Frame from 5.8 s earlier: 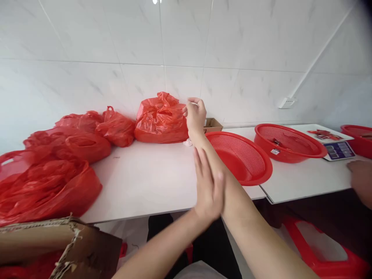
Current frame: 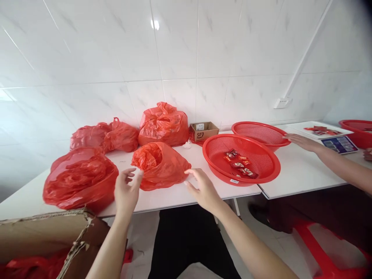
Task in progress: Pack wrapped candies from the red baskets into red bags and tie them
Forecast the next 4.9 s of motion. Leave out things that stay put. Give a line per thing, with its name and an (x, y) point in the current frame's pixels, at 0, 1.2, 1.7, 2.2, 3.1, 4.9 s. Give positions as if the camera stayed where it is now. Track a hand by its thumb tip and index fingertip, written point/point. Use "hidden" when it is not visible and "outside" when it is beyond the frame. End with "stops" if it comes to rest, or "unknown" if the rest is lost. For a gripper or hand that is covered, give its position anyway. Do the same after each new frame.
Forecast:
large red bag of plastic bags: (161, 165) (129, 149) stops
small red plastic bag: hidden (178, 173) (177, 180) (175, 187) (189, 191) (182, 179)
left hand: (142, 173)/(135, 170) (163, 176)/(163, 178) (186, 192)/(177, 169) (140, 182)/(135, 178) (181, 180)/(185, 176) (170, 178)/(160, 174)
right hand: (187, 183)/(186, 174) (186, 166)/(181, 168) (181, 172)/(183, 168) (198, 175)/(192, 169) (188, 185)/(178, 178) (231, 155)/(228, 153)

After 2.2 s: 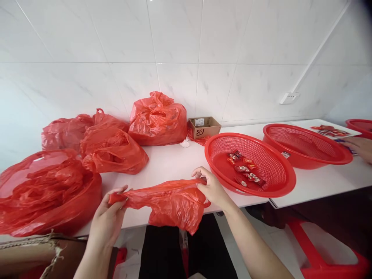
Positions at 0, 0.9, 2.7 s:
small red plastic bag: (171, 203) (189, 206) (180, 188)
left hand: (126, 197)/(120, 191) (179, 188)/(183, 183) (166, 190)/(154, 182)
right hand: (200, 186)/(193, 178) (189, 201)/(176, 193) (235, 157)/(232, 154)

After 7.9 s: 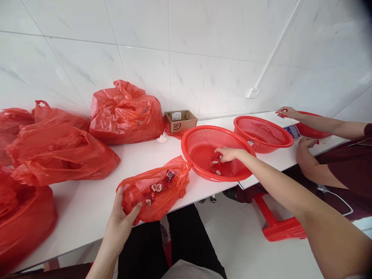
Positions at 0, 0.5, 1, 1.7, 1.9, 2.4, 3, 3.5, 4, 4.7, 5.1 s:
small red plastic bag: (155, 191) (155, 191) (156, 191) (155, 193) (154, 193) (155, 192) (158, 197) (159, 193) (154, 181) (150, 182) (146, 182)
dark red and white wrapped candy: (221, 158) (218, 163) (213, 165) (160, 196) (160, 196) (160, 196) hidden hidden hidden hidden hidden
red candy packet with round label: (219, 172) (219, 172) (219, 172) (219, 172) (215, 170) (182, 161) (166, 194) hidden hidden hidden hidden
left hand: (144, 198)/(124, 184) (141, 197)/(125, 184) (141, 199)/(123, 186) (140, 196)/(123, 183) (140, 195)/(124, 183) (139, 197)/(124, 185) (138, 212)/(131, 193) (146, 196)/(134, 185) (134, 185)/(133, 180) (134, 191)/(128, 175) (129, 193)/(122, 176)
right hand: (222, 165)/(215, 157) (218, 160)/(214, 158) (218, 170)/(214, 167) (199, 161)/(198, 155) (217, 178)/(211, 173) (177, 154)/(175, 150) (173, 195)/(167, 177) (170, 186)/(166, 178) (173, 171)/(167, 168) (156, 185)/(152, 178) (142, 186)/(145, 174)

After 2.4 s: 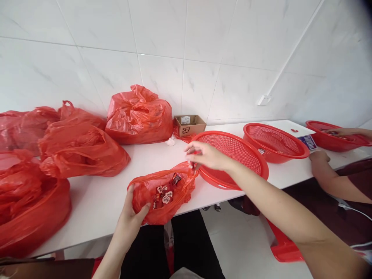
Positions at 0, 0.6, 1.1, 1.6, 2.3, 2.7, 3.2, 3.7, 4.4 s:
small red plastic bag: (163, 194) (165, 199) (165, 194) (162, 182) (158, 183) (154, 183) (154, 182) (153, 182) (152, 186)
red candy packet with round label: (191, 164) (173, 197) hidden hidden hidden hidden hidden hidden hidden
left hand: (148, 197)/(134, 183) (145, 212)/(139, 192) (153, 196)/(143, 185) (143, 185)/(142, 180) (142, 191)/(138, 174) (137, 193)/(132, 175) (136, 191)/(129, 175) (138, 187)/(129, 174) (113, 197)/(109, 207)
right hand: (188, 157)/(186, 153) (179, 198)/(175, 180) (177, 189)/(173, 181) (181, 174)/(175, 171) (163, 187)/(160, 179) (150, 187)/(154, 175) (156, 180)/(156, 178) (154, 189)/(151, 184) (190, 168)/(182, 164)

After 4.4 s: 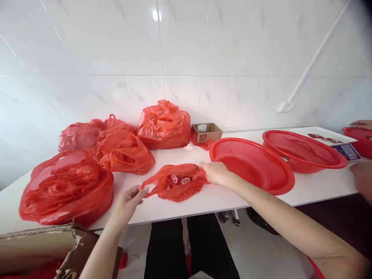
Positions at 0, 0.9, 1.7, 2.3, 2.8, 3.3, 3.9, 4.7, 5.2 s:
small red plastic bag: (177, 182) (176, 167) (173, 179) (180, 179) (178, 165) (178, 188) (179, 180) (169, 195) (163, 189)
left hand: (150, 186)/(146, 195) (160, 134)/(158, 128) (177, 145)/(180, 156) (169, 155)/(177, 149) (161, 179)/(163, 185) (181, 168)/(182, 166) (177, 171)/(178, 170) (167, 178)/(173, 175) (159, 174)/(165, 170)
right hand: (210, 170)/(203, 166) (198, 129)/(195, 126) (184, 158)/(185, 157) (176, 156)/(172, 157) (192, 144)/(198, 149) (160, 152)/(168, 156) (180, 171)/(180, 166) (171, 175)/(172, 175) (174, 173)/(173, 174)

